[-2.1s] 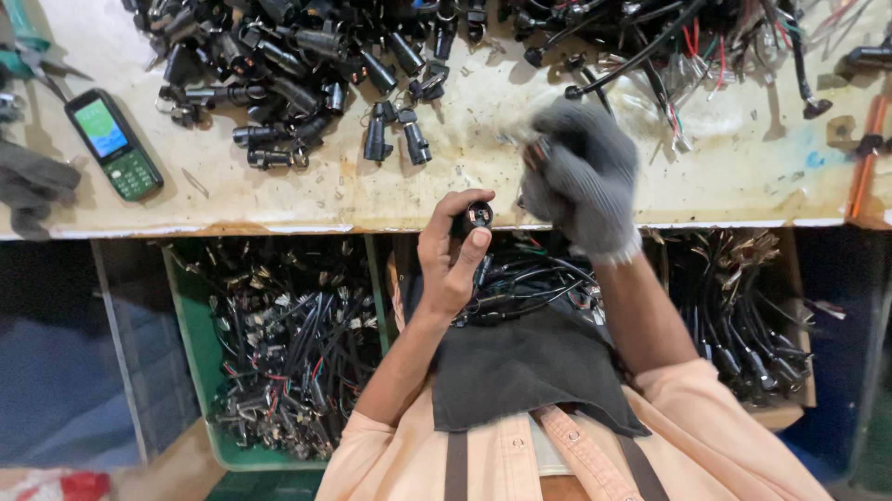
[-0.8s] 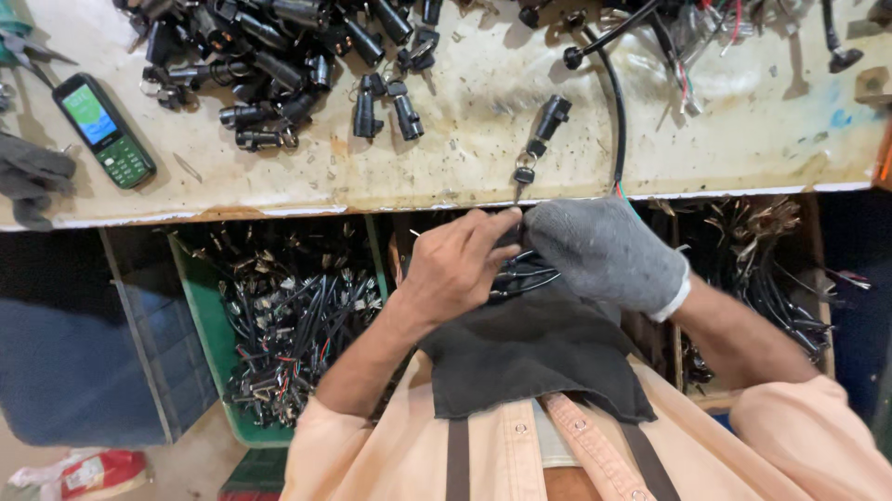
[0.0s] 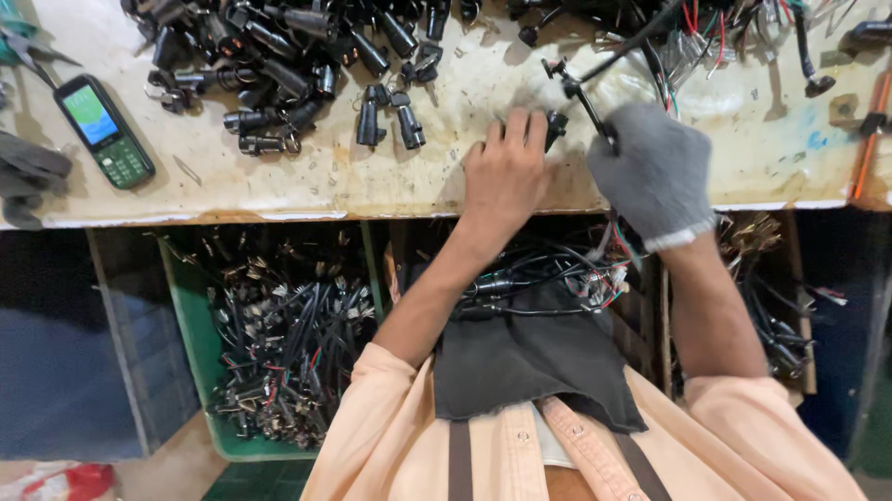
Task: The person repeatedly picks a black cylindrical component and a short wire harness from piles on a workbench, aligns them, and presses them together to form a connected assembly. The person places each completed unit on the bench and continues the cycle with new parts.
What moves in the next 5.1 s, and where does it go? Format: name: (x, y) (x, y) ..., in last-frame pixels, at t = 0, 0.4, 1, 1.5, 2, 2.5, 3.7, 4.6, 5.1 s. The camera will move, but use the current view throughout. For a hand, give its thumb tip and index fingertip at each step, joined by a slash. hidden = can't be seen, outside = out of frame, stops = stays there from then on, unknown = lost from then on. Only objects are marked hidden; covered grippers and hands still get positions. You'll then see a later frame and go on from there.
black cylindrical lock switch: (553, 128) (422, 182) (468, 214) (475, 229) (494, 226) (494, 225) hidden hidden hidden
short black wire harness: (599, 125) (561, 140) (522, 199) (533, 224) (549, 305) (558, 321) hidden hidden hidden
black cylindrical lock switch: (410, 128) (410, 128) (410, 128) (410, 128) (410, 128) (410, 128) (410, 128) (494, 214) (516, 246)
short black wire harness: (634, 39) (634, 39) (634, 39) (634, 39) (634, 39) (634, 39) (608, 105) (571, 300) (591, 282)
left hand: (559, 157)/(543, 120) (413, 191)/(421, 149) (487, 222)/(480, 185) (495, 244)/(489, 204) (512, 232)/(497, 200) (503, 232)/(487, 201) (492, 238)/(465, 228) (515, 229)/(504, 188) (531, 263)/(527, 218)
right hand: (597, 133)/(610, 134) (561, 160)/(573, 142) (512, 222)/(543, 193) (540, 234)/(546, 207) (528, 219)/(520, 216) (527, 225)/(524, 206) (629, 78)/(619, 79) (557, 202)/(555, 193) (544, 240)/(544, 233)

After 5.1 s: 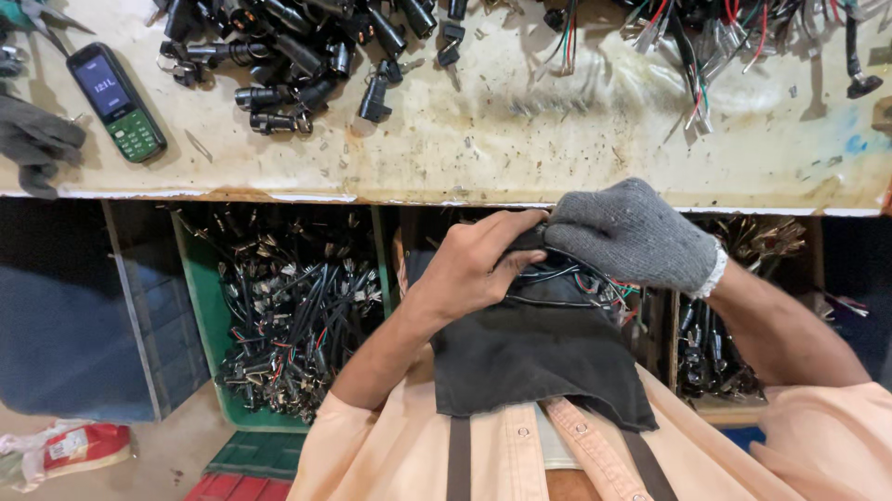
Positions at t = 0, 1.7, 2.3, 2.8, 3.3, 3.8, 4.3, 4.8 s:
black cylindrical lock switch: (374, 99) (374, 99) (354, 130) (325, 219) (441, 196) (501, 212) (515, 251) hidden
short black wire harness: hidden hidden (501, 175) (541, 113) (595, 167) (671, 215) (572, 278) (573, 254)
short black wire harness: hidden hidden (584, 62) (584, 62) (584, 62) (584, 62) (584, 62) (531, 18)
left hand: (541, 258)/(541, 212) (458, 202)/(443, 177) (373, 130)/(339, 118) (306, 200)/(331, 201) (460, 212)/(451, 175) (516, 230)/(513, 190) (534, 267)/(535, 208) (531, 301)/(506, 288)

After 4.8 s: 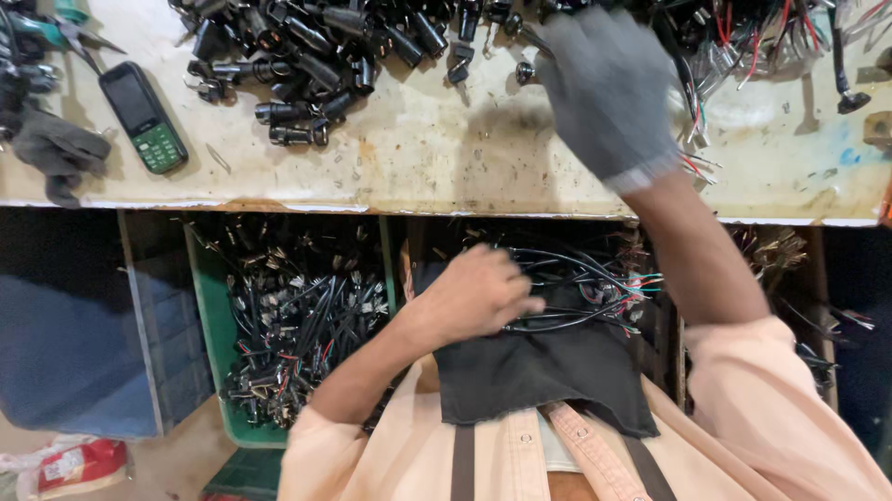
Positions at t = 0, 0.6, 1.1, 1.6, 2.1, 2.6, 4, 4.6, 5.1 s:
black cylindrical lock switch: (468, 22) outside (497, 222) (535, 212) (529, 236) hidden hidden hidden hidden
short black wire harness: (537, 39) (564, 161) (575, 212) (571, 209) (570, 252) hidden hidden hidden hidden
black cylindrical lock switch: (429, 33) (429, 33) (429, 33) (429, 33) (429, 33) (429, 33) (529, 230) (547, 270) hidden
short black wire harness: (537, 72) (537, 72) (537, 72) (537, 72) (537, 72) (537, 72) (685, 234) (590, 295) (569, 279)
left hand: (537, 311)/(512, 298) (472, 40)/outside (515, 232)/(516, 208) (542, 224)/(544, 190) (542, 252)/(543, 199) (520, 322)/(524, 295) (532, 252)/(546, 206) (551, 297)/(558, 256) (526, 254)/(523, 226)
right hand: (552, 78)/(553, 70) (558, 165)/(560, 153) (570, 215)/(569, 201) (565, 222)/(566, 212) (560, 243)/(569, 236) (561, 259)/(549, 246) (559, 246)/(560, 239) (566, 279)/(580, 277) outside

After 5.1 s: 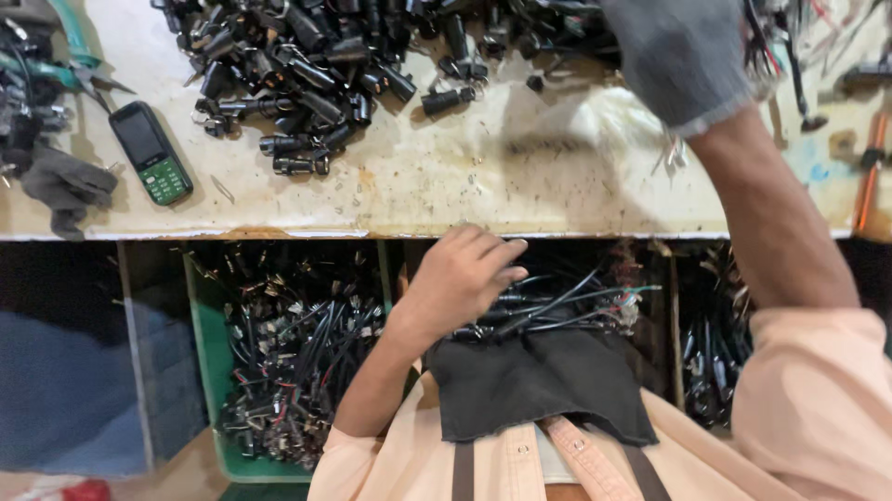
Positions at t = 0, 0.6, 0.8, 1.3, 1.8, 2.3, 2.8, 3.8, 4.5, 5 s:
black cylindrical lock switch: (442, 102) (433, 130) (421, 177) (486, 254) (481, 220) (517, 245) (519, 257) (518, 266) hidden hidden
short black wire harness: hidden hidden hidden (583, 144) (556, 126) (559, 128) (450, 244) (450, 278) (481, 303) hidden
short black wire harness: hidden hidden hidden hidden (548, 153) (548, 153) (548, 153) (548, 153) (541, 157) (566, 139)
left hand: (522, 274)/(518, 246) (445, 143)/(425, 113) (441, 184)/(410, 161) (511, 254)/(509, 248) (496, 232)/(492, 208) (524, 258)/(536, 238) (533, 264)/(524, 237) (538, 272)/(524, 222) (493, 325)/(500, 297) (395, 91)/(406, 68)
right hand: (630, 23)/(622, 17) (596, 166)/(584, 152) (554, 185)/(572, 162) (563, 212)/(565, 192) (611, 215)/(622, 207) (597, 218)/(602, 198) (548, 258)/(544, 236) (544, 258)/(544, 265) (513, 250)/(517, 236) (611, 229)/(608, 219)

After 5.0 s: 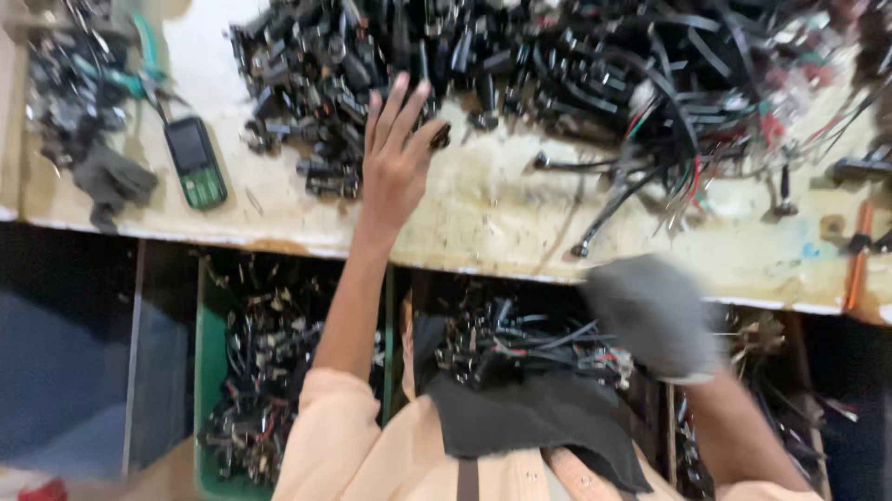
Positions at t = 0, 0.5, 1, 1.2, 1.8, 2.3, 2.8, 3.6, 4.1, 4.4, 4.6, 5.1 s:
black cylindrical lock switch: (435, 135) (417, 198) (463, 265) (492, 268) (530, 297) (535, 318) (539, 313) hidden hidden hidden hidden hidden
short black wire harness: (577, 192) (604, 177) (567, 242) (592, 251) (680, 324) (563, 321) (684, 314) (555, 362) hidden hidden hidden hidden
black cylindrical lock switch: (486, 92) (486, 92) (486, 92) (486, 92) (486, 92) (486, 92) (486, 92) (486, 92) (486, 92) (475, 107) (499, 223) (530, 281)
short black wire harness: (620, 199) (620, 199) (620, 199) (620, 199) (620, 199) (620, 199) (620, 199) (620, 199) (626, 223) (631, 239) (598, 256) (558, 282)
left hand: (425, 133)/(437, 115) (433, 206)/(422, 186) (477, 261)/(480, 253) (509, 272)/(514, 255) (532, 309)/(540, 280) (541, 335)/(547, 297) (533, 325)/(547, 298) (501, 383)/(532, 367) (512, 161)/(493, 120) (494, 121)/(467, 75) (509, 243)/(489, 206) (538, 302)/(542, 263)
right hand: (613, 281)/(611, 271) (550, 256)/(552, 236) (566, 266)/(556, 234) (581, 262)/(574, 246) (562, 316)/(562, 305) (554, 333)/(572, 333) (561, 332)/(569, 329) (570, 334)/(565, 323) (747, 224)/(753, 209) (622, 253)/(612, 252) (596, 267)/(578, 268) (564, 299)/(570, 291)

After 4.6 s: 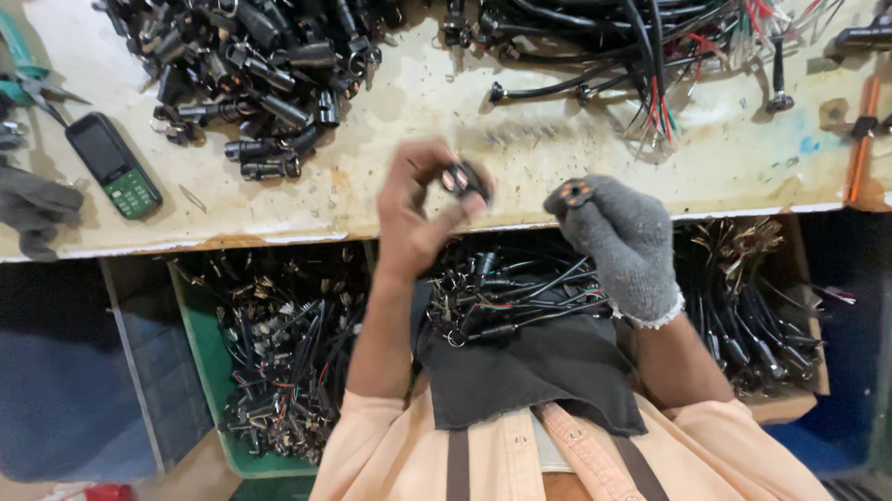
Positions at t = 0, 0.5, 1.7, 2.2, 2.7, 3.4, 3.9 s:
black cylindrical lock switch: (460, 180) (506, 236) hidden hidden hidden hidden hidden
short black wire harness: (576, 195) (539, 228) hidden hidden hidden hidden hidden
black cylindrical lock switch: hidden hidden hidden hidden hidden (492, 229) (512, 263)
short black wire harness: hidden hidden hidden (578, 149) (612, 177) (525, 224) (559, 283)
left hand: (479, 195)/(450, 158) (520, 253)/(517, 211) (512, 356)/(503, 334) (483, 255)/(472, 248) (463, 23)/outside (504, 246)/(506, 201) (520, 280)/(527, 233)
right hand: (575, 205)/(557, 209) (547, 244)/(552, 235) (566, 151)/(546, 137) (536, 143)/(528, 128) (511, 178)/(512, 163) (521, 238)/(533, 232) (536, 263)/(542, 257)

